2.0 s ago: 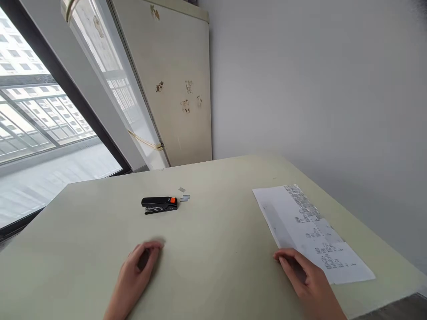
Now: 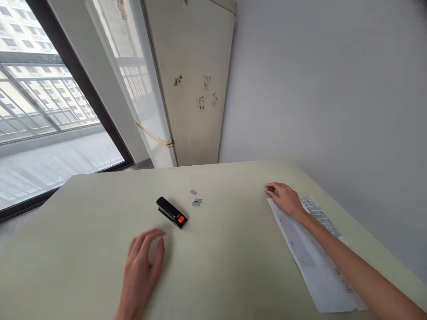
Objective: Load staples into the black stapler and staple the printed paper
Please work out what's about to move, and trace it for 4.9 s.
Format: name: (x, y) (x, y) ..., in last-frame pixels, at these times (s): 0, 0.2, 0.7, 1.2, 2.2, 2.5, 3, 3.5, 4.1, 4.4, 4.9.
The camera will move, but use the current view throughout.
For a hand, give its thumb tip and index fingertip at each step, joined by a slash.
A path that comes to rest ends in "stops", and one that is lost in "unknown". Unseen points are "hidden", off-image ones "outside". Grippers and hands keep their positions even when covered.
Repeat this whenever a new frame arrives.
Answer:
black stapler with orange button: (172, 212) (172, 212) (173, 215) (159, 252) (240, 227) (247, 235) (259, 247) (260, 246) (264, 248) stops
printed paper: (317, 253) (317, 253) (311, 263) (191, 286) (177, 278) stops
strip of staples: (271, 188) (285, 191) (281, 193) stops
left hand: (163, 243)/(165, 234) (164, 220)/(175, 205) (177, 218)/(173, 213) (163, 262)/(162, 246) (165, 284)/(166, 252) (162, 278)/(161, 248) (174, 278)/(171, 246) (227, 265)/(231, 245) (238, 249)/(240, 247) (223, 248)/(221, 235) (194, 193)/(197, 190)
right hand: (267, 188)/(264, 189) (281, 190)/(277, 185) (311, 267)/(307, 239) (218, 293)/(213, 255) (245, 232)/(245, 223) (255, 240)/(251, 231) (277, 238)/(265, 236) (277, 238)/(266, 234) (267, 250)/(262, 243) stops

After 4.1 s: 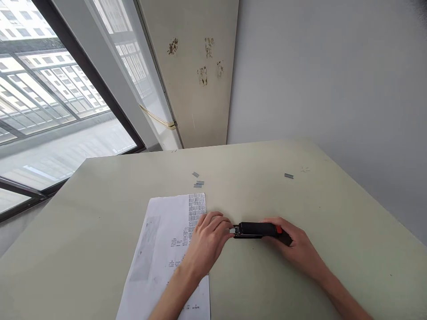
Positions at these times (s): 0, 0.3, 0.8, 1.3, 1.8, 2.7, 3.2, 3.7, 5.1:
black stapler with orange button: (262, 231) (260, 232) (261, 231) (260, 232) (261, 231) (260, 230) (259, 238) (261, 239) (264, 241)
printed paper: (170, 253) (170, 253) (170, 253) (170, 253) (170, 253) (170, 253) (170, 253) (170, 253) (211, 267)
strip of staples: (195, 174) (195, 174) (195, 174) (199, 193) (222, 230) (225, 230) hidden hidden hidden
left hand: (233, 231)/(236, 229) (217, 229)/(217, 217) (194, 176)/(197, 172) (198, 195)/(202, 193) (220, 230)/(225, 227) (224, 235)/(226, 227) (241, 250)/(236, 242) (245, 242)/(235, 239) (212, 203)/(207, 208)
right hand: (265, 234)/(261, 226) (265, 234)/(261, 226) (264, 233)/(261, 225) (264, 234)/(260, 225) (265, 234)/(261, 224) (265, 233)/(261, 224) (265, 239)/(260, 231) (265, 240)/(260, 233) (265, 246)/(260, 234)

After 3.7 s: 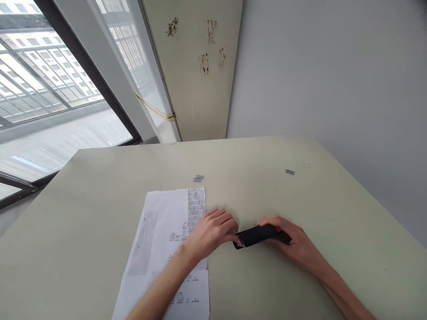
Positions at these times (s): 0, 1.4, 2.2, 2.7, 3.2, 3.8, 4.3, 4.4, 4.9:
black stapler with orange button: (261, 235) (264, 237) (249, 243) (246, 242) (252, 240) (259, 238) (261, 239) (246, 242) (263, 238)
printed paper: (169, 247) (209, 262) (216, 264) (216, 264) (216, 264) (216, 264) (216, 264) (216, 264) (194, 269)
left hand: (245, 238)/(235, 234) (211, 198)/(205, 203) (245, 288)/(246, 253) (246, 286)/(246, 251) (246, 286)/(246, 251) (246, 286)/(246, 250) (245, 285)/(245, 250) (243, 285)/(245, 253) (177, 287)/(180, 254)
right hand: (265, 235)/(260, 228) (265, 241)/(260, 230) (229, 216)/(227, 202) (227, 218)/(226, 204) unknown

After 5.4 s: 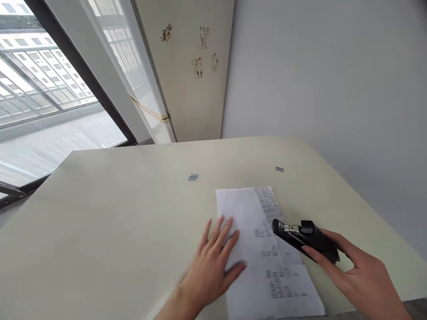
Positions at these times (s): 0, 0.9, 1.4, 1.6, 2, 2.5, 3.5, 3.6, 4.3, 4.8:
black stapler with orange button: (307, 239) (214, 198) (209, 202) (210, 202) (210, 202) (205, 204) (186, 230) (194, 232) (220, 211) (210, 201)
printed paper: (259, 247) (304, 226) stops
strip of staples: hidden hidden hidden hidden (193, 208) (186, 208) (171, 205) (174, 202) (190, 186) (279, 167)
left hand: (242, 264)/(241, 234) (166, 191)/(173, 193) (174, 196)/(180, 198) (176, 196)/(181, 198) (162, 192)/(167, 192) (155, 187)/(170, 186) (166, 199)/(165, 186) (169, 192)/(169, 183) (179, 196)/(186, 187) (187, 206)/(194, 192)
right hand: (307, 247)/(311, 237) (216, 202)/(214, 195) (221, 192)/(213, 194) (225, 188)/(219, 188) (224, 190)/(218, 189) (205, 204)/(208, 202) (191, 219)/(189, 229) (197, 222)/(196, 231) (221, 211)/(222, 203) (212, 203)/(213, 195)

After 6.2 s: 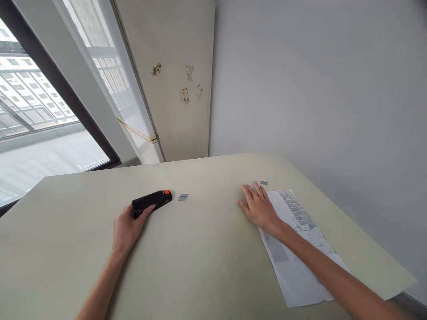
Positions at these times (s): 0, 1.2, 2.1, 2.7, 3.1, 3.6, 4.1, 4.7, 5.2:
black stapler with orange button: (151, 202) (157, 197) (157, 197) (159, 195) (180, 205) (247, 244) (245, 245) (246, 249) (247, 244)
printed paper: (302, 244) (255, 261) (177, 274) (179, 268) stops
left hand: (152, 205)/(145, 208) (135, 219)/(134, 216) (158, 245)/(159, 226) (160, 197)/(154, 194) (184, 212)/(178, 203) (248, 251)/(246, 243) (231, 255)/(229, 248) (213, 259)/(212, 254) (186, 199)/(182, 199)
right hand: (239, 201)/(241, 187) (273, 258)/(275, 231) (225, 292)/(218, 257) (227, 284)/(219, 257) (237, 277)/(228, 255) (268, 234)/(259, 231) (266, 234)/(257, 233) (253, 250)/(248, 241) (255, 247)/(251, 237)

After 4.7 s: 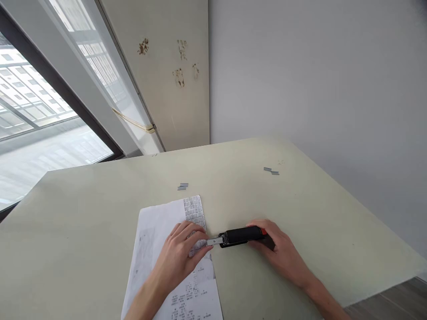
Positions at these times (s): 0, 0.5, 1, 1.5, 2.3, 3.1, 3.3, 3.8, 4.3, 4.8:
printed paper: (172, 257) (172, 257) (172, 257) (172, 257) (172, 257) (172, 257) (172, 257) (172, 257) (174, 275) (192, 283)
strip of staples: (182, 188) (182, 189) (192, 207) (208, 234) (217, 232) (218, 234) (223, 246) hidden hidden hidden
left hand: (211, 247)/(210, 242) (184, 189)/(180, 189) (190, 208)/(187, 207) (202, 230)/(205, 239) (211, 232)/(216, 231) (210, 239)/(214, 236) (225, 250)/(223, 250) (232, 244)/(226, 236) (183, 207)/(178, 209) (198, 205)/(196, 209)
right hand: (252, 237)/(247, 229) (254, 234)/(250, 224) (254, 234)/(251, 224) (255, 235)/(252, 224) (256, 234)/(252, 223) (256, 234)/(252, 222) (255, 239)/(251, 230) (254, 241)/(252, 235) (232, 255)/(223, 232) (239, 232)/(228, 210)

